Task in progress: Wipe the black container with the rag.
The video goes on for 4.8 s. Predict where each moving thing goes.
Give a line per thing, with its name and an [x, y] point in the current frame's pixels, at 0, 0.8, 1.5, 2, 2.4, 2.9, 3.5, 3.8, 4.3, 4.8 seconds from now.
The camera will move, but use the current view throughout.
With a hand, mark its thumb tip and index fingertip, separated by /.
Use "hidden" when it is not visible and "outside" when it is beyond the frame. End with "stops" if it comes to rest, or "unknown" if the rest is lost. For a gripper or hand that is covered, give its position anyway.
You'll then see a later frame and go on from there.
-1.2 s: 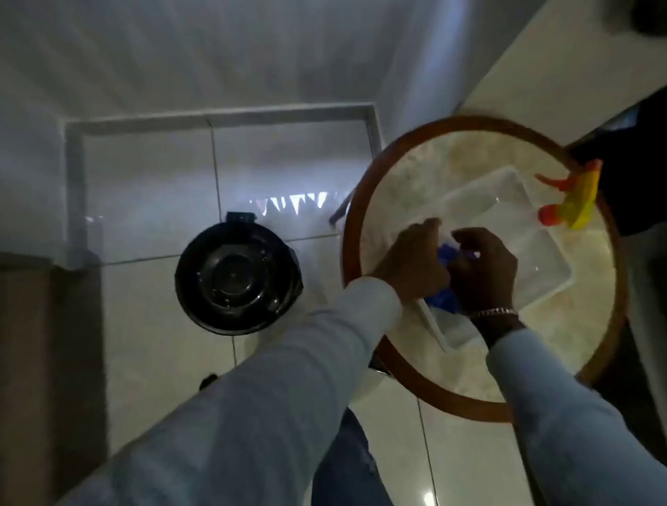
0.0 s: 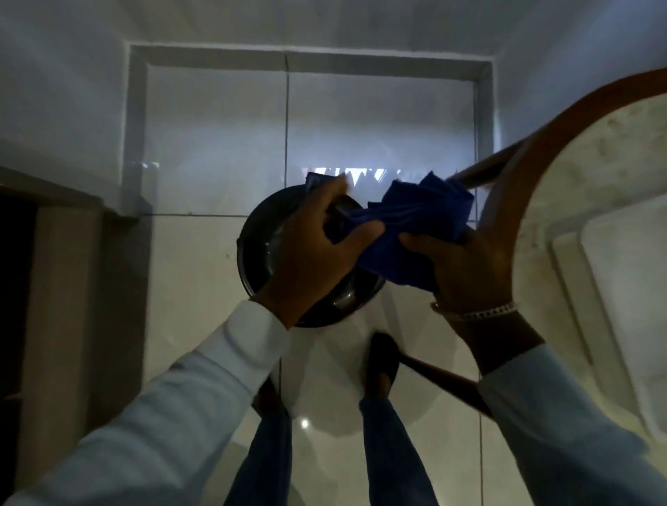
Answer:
blue rag: [415, 230] [331, 248] [332, 237] [334, 274] [326, 257] [315, 263] [317, 266] [318, 265] [292, 268] [273, 236]
left hand: [378, 224]/[350, 179] [309, 303]/[296, 217] [308, 304]/[298, 221] [310, 302]/[296, 221] [286, 307]/[295, 225] [286, 303]/[272, 218] [347, 277]/[318, 232] [348, 277]/[324, 242] [312, 279]/[283, 248] [295, 248]/[276, 220]
right hand: [400, 238]/[412, 211] [306, 249]/[338, 209] [314, 235]/[338, 205] [310, 282]/[342, 253] [307, 259]/[329, 227] [289, 275]/[320, 238] [319, 211]/[307, 190] [317, 219]/[304, 197] stops

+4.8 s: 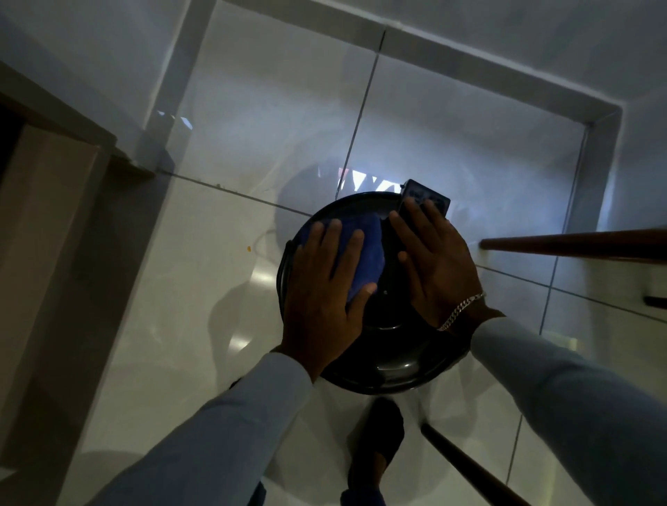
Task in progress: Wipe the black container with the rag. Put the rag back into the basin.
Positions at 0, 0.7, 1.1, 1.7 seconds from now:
blue rag: [344, 256] [380, 322] [387, 323] hidden
left hand: [370, 281]/[353, 236] [375, 333]/[368, 287] [365, 344]/[362, 302] outside
right hand: [401, 251]/[398, 212] [407, 253]/[408, 215] [384, 354]/[410, 331] unknown

